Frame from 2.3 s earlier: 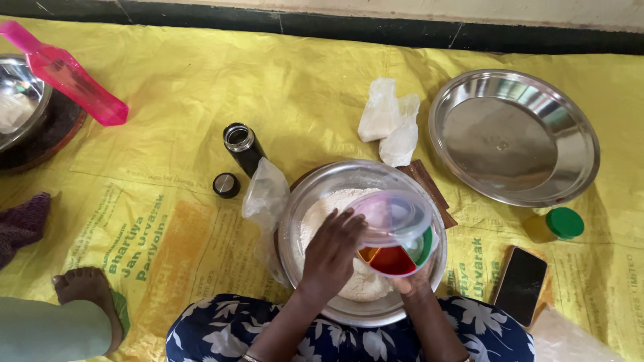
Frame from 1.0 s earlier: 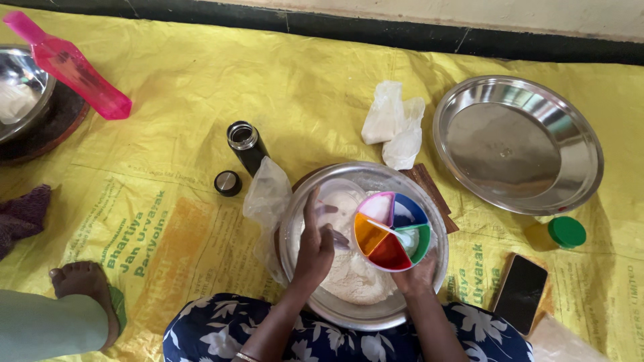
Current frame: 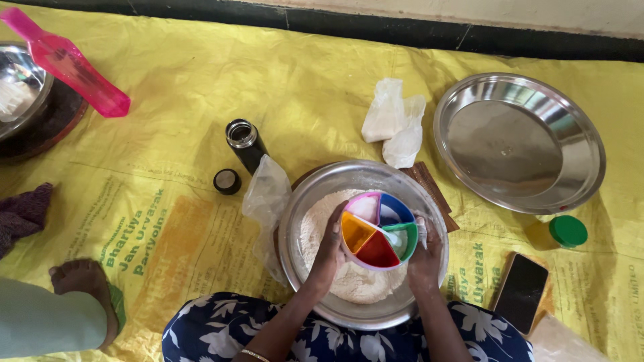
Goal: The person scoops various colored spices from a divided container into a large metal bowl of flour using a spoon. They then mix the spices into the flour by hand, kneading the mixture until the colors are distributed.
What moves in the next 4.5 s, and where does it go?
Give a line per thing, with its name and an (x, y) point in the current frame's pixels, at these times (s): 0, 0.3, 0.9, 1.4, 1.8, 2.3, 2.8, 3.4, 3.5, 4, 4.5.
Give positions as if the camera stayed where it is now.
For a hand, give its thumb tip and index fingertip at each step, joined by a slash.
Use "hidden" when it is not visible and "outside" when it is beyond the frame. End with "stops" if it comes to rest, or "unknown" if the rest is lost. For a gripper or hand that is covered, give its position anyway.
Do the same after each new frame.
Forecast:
multicolored divided spice container: (378, 230) (379, 229) (385, 233) (385, 234) (387, 233) (388, 237) (386, 235) (390, 238) stops
small white plastic spoon: (394, 239) (395, 237) (403, 234) (410, 231) (437, 214) (436, 224) (403, 223) (398, 227) stops
left hand: (333, 226)/(343, 202) (353, 237)/(346, 203) (365, 247)/(354, 210) (365, 247)/(354, 206) (362, 248)/(353, 206) (361, 251)/(354, 208) (362, 249)/(354, 207) (365, 254)/(359, 210) (366, 253)/(359, 209) (368, 255)/(361, 212) (369, 256)/(363, 213)
right hand: (417, 224)/(409, 214) (418, 223)/(415, 210) (380, 248)/(385, 218) (424, 222)/(421, 217) (469, 228)/(466, 222) (458, 242)/(461, 230) (413, 240)/(416, 230) (401, 243)/(405, 229) (407, 239)/(410, 227) (410, 234)/(409, 226) (410, 233)/(411, 223)

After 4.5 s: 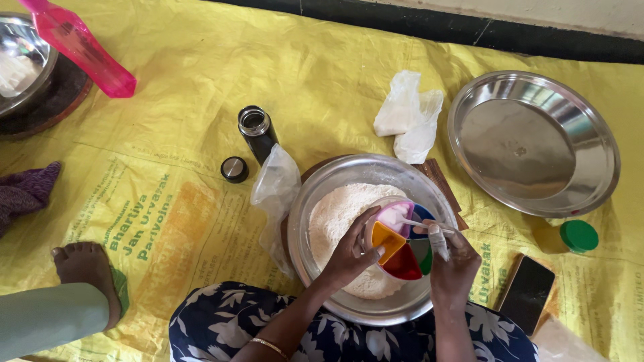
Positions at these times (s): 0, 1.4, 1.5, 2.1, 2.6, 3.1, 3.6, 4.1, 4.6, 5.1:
multicolored divided spice container: (406, 239) (389, 225) (379, 216) (326, 182) (330, 184) (334, 185) (389, 229) (399, 242) stops
small white plastic spoon: (413, 222) (464, 222) (460, 221) (423, 222) (403, 236) (441, 223) (406, 226) (407, 227) (413, 224) (424, 222)
left hand: (382, 253)/(377, 209) (360, 239)/(354, 196) (353, 231)/(342, 189) (304, 205)/(288, 174) (309, 205)/(292, 175) (313, 207)/(296, 176) (362, 235)/(358, 197) (370, 247)/(372, 207) stops
right hand: (426, 231)/(427, 221) (497, 232)/(491, 227) (495, 232)/(489, 227) (449, 233)/(441, 229) (425, 230)/(416, 230) (451, 230)/(455, 224) (422, 251)/(426, 233) (418, 237)/(420, 226) (432, 231)/(433, 221) (447, 231)/(447, 224)

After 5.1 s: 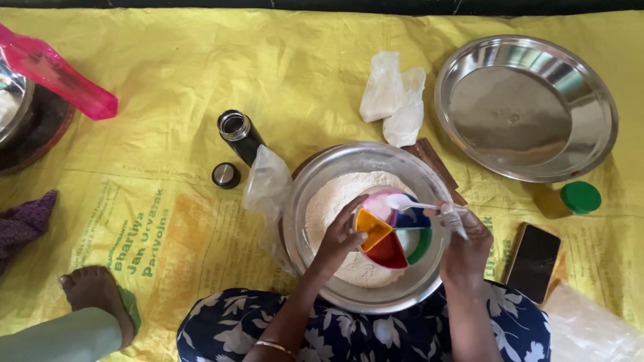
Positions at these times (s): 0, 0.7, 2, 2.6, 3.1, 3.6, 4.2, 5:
multicolored divided spice container: (393, 228) (335, 186) (367, 199) (375, 206) (388, 212) stops
small white plastic spoon: (418, 205) (425, 201) (422, 209) (400, 222) (387, 220) stops
left hand: (365, 236)/(363, 197) (312, 208)/(294, 177) (340, 219)/(326, 182) (350, 223)/(337, 185) (366, 231)/(352, 189) stops
right hand: (442, 211)/(441, 204) (442, 211)/(442, 204) (449, 223)/(449, 217) (418, 229)/(416, 220) (400, 237)/(406, 221) (395, 228)/(396, 218) stops

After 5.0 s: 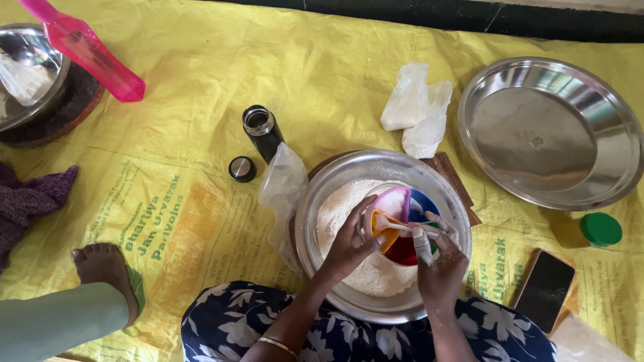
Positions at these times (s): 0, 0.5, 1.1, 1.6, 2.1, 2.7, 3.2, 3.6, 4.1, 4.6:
multicolored divided spice container: (406, 224) (405, 225) (402, 224) (391, 212) (340, 182) (352, 186) (354, 187) (355, 187) (379, 203) (381, 205)
small white plastic spoon: (399, 226) (399, 227) (402, 226) (428, 220) (428, 221) (431, 234) (440, 228) (458, 242) (410, 228) (407, 228)
left hand: (383, 240)/(373, 197) (384, 241)/(374, 198) (384, 238)/(373, 197) (369, 227)/(354, 190) (328, 203)/(302, 177) (338, 207)/(313, 179) (340, 208)/(314, 178) (342, 210)/(317, 179) (359, 221)/(342, 185) (363, 222)/(345, 187)
right hand: (410, 236)/(407, 229) (412, 231)/(406, 228) (420, 230)/(417, 224) (454, 226)/(448, 226) (447, 228)/(450, 217) (437, 238)/(440, 227) (449, 234)/(449, 226) (475, 243)/(468, 240) (427, 242)/(431, 229) (420, 239)/(426, 226)

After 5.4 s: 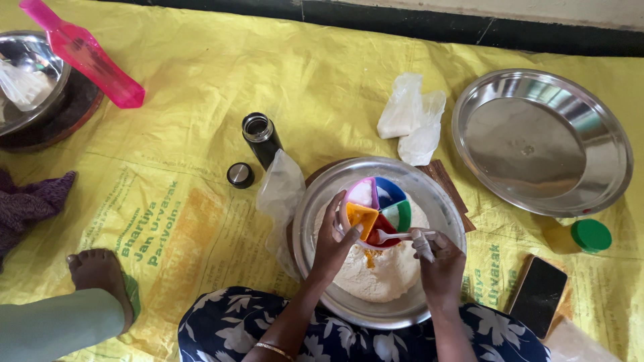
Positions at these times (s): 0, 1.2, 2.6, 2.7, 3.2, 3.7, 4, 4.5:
multicolored divided spice container: (377, 211) (332, 190) (378, 211) (378, 212) (380, 212) (342, 193) (328, 188) (349, 195)
small white plastic spoon: (399, 235) (418, 216) (397, 232) (397, 232) (396, 234) (448, 224) (434, 229) (441, 226)
left hand: (361, 228)/(343, 193) (321, 210)/(295, 189) (358, 229)/(340, 194) (360, 229)/(342, 193) (361, 229)/(343, 194) (327, 214)/(306, 190) (313, 209)/(291, 190) (333, 214)/(314, 187)
right hand: (413, 233)/(410, 230) (443, 220)/(436, 224) (412, 247)/(424, 235) (412, 244)/(421, 234) (411, 237)/(417, 228) (473, 227)/(474, 226) (457, 232)/(452, 231) (458, 236)/(465, 228)

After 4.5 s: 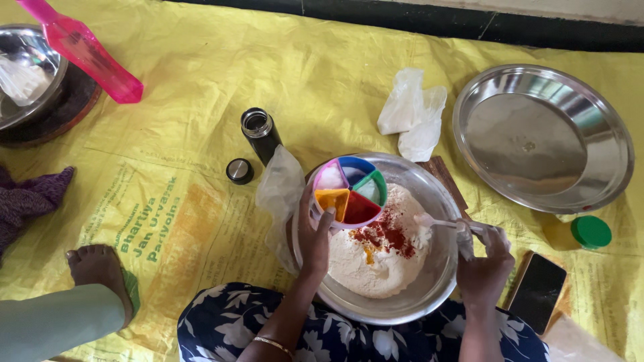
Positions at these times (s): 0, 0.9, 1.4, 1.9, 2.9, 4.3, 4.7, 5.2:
multicolored divided spice container: (349, 191) (382, 211) (381, 211) (385, 214) (374, 207) (340, 187) (371, 204) (382, 213)
small white plastic spoon: (441, 222) (436, 223) (425, 224) (417, 224) (426, 222) (440, 225) (417, 223) (412, 223)
left hand: (333, 210)/(313, 184) (359, 227)/(346, 190) (359, 228)/(344, 190) (364, 230)/(348, 191) (355, 222)/(337, 189) (324, 210)/(301, 182) (348, 221)/(332, 188) (358, 229)/(345, 191)
right hand: (458, 232)/(465, 224) (453, 233)/(462, 225) (445, 241)/(454, 229) (435, 237)/(446, 228) (450, 227)/(444, 229) (443, 238)/(450, 228) (436, 243)/(445, 235) (431, 244)/(445, 230)

